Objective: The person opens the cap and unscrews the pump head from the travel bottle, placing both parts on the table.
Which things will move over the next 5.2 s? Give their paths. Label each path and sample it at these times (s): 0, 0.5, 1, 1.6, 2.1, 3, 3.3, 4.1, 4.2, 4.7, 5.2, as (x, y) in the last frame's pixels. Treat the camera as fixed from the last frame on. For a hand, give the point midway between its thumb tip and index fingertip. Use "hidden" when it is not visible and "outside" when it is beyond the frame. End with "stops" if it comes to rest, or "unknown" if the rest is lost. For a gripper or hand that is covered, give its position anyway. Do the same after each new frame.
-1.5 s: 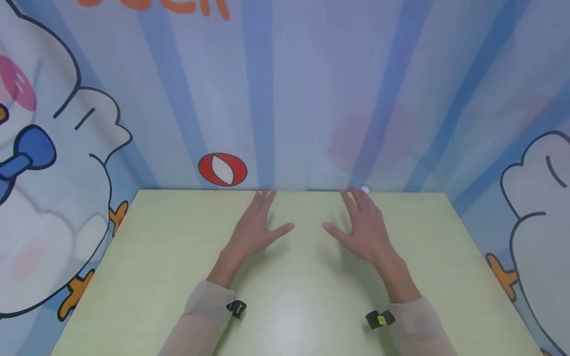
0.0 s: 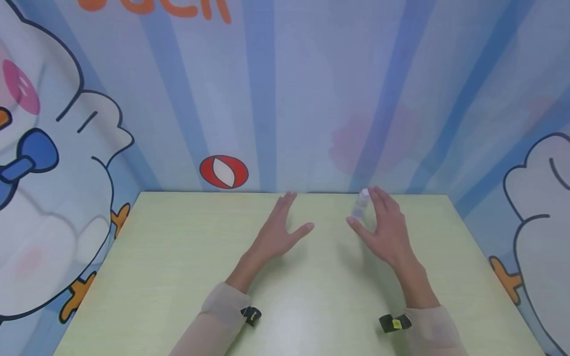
small clear travel bottle: (359, 210) (359, 210) (359, 210) (359, 210) (359, 210) (359, 210) (359, 210) (358, 210) (356, 212) (345, 209) (329, 209)
clear plastic cap: (363, 196) (363, 196) (363, 196) (363, 196) (363, 196) (363, 196) (363, 196) (363, 196) (362, 196) (351, 193) (333, 195)
white pump head: (364, 195) (364, 195) (364, 195) (364, 195) (364, 195) (364, 195) (364, 195) (363, 195) (362, 195) (351, 192) (333, 194)
left hand: (302, 205) (310, 204) (317, 195) (326, 190) (335, 190) (343, 192) (346, 193) (352, 196) (350, 196) (336, 195) (319, 197)
right hand: (354, 202) (359, 200) (362, 195) (367, 191) (369, 191) (364, 198) (363, 199) (361, 203) (360, 203) (348, 200) (333, 202)

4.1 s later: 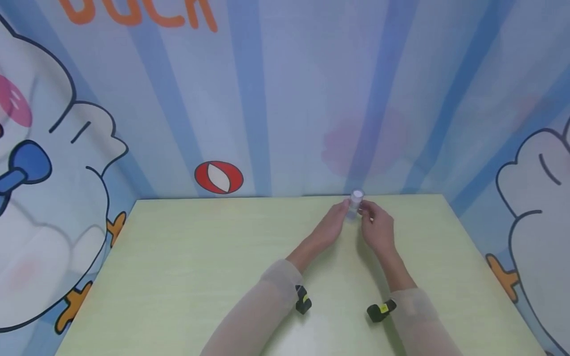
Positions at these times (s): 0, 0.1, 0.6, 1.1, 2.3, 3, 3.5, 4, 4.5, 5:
small clear travel bottle: (353, 211) (351, 213) (340, 211) (323, 211) (298, 225) (298, 226) (298, 225) (299, 227) stops
clear plastic cap: (356, 197) (355, 197) (344, 195) (327, 196) (298, 210) (298, 212) (298, 212) (299, 215) stops
white pump head: (357, 196) (356, 196) (345, 194) (327, 195) (298, 210) (298, 211) (298, 211) (299, 214) stops
left hand: (346, 197) (344, 197) (330, 197) (314, 199) (289, 212) (289, 215) (296, 217) (296, 218) (299, 222) (299, 222)
right hand: (357, 204) (355, 203) (343, 201) (327, 204) (302, 217) (304, 218) (302, 215) (298, 216) stops

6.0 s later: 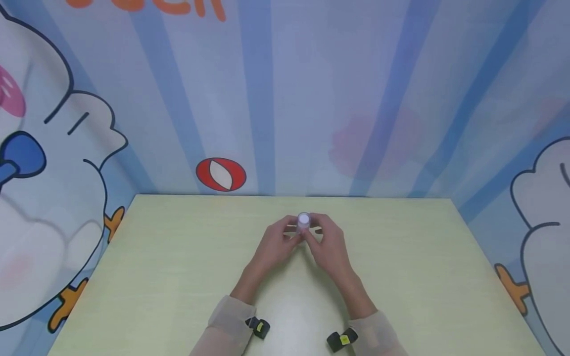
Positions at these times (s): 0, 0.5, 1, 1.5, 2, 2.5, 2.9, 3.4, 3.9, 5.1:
clear plastic cap: (304, 220) (304, 217) (304, 217) (305, 216) (307, 214) (308, 213) (309, 213) (310, 211) (315, 210) (320, 211)
right hand: (301, 219) (302, 217) (302, 216) (301, 216) (303, 214) (304, 214) (305, 213) (307, 211) (311, 209) (316, 210)

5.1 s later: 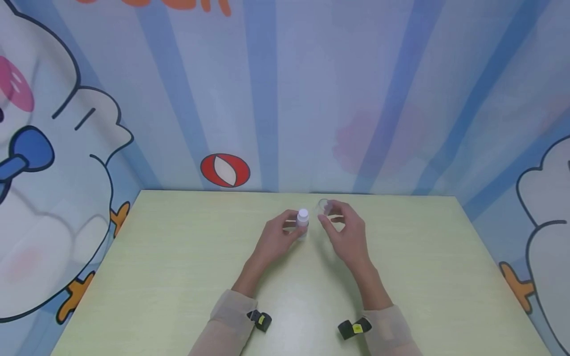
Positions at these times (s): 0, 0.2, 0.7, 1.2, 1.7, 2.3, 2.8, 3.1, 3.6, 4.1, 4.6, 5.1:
clear plastic cap: (323, 208) (322, 208) (320, 212) (319, 213) (319, 215) (318, 217) (317, 218) (317, 219) (316, 222) (316, 223) stops
right hand: (320, 207) (319, 209) (316, 212) (315, 213) (315, 214) (315, 217) (314, 218) (313, 219) (313, 222) stops

